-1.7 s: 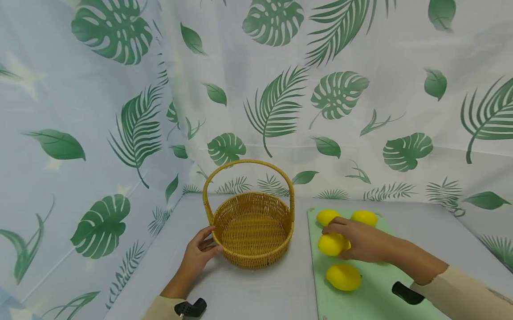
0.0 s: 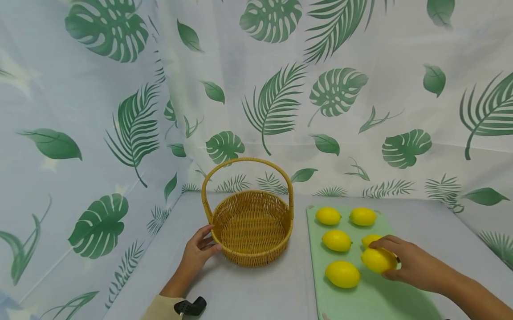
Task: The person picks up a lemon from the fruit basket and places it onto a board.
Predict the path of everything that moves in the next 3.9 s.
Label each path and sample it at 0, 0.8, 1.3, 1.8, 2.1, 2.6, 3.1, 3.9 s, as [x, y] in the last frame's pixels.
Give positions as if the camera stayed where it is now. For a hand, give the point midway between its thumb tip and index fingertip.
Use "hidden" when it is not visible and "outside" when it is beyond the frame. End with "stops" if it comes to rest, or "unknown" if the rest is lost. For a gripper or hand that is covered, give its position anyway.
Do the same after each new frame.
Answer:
yellow lemon: [378, 260] [391, 273] [394, 277] [394, 277] [392, 277] [392, 280] [391, 276] [392, 285]
right hand: [380, 261] [394, 274] [396, 277] [396, 279] [393, 279] [396, 280] [393, 277] [394, 283]

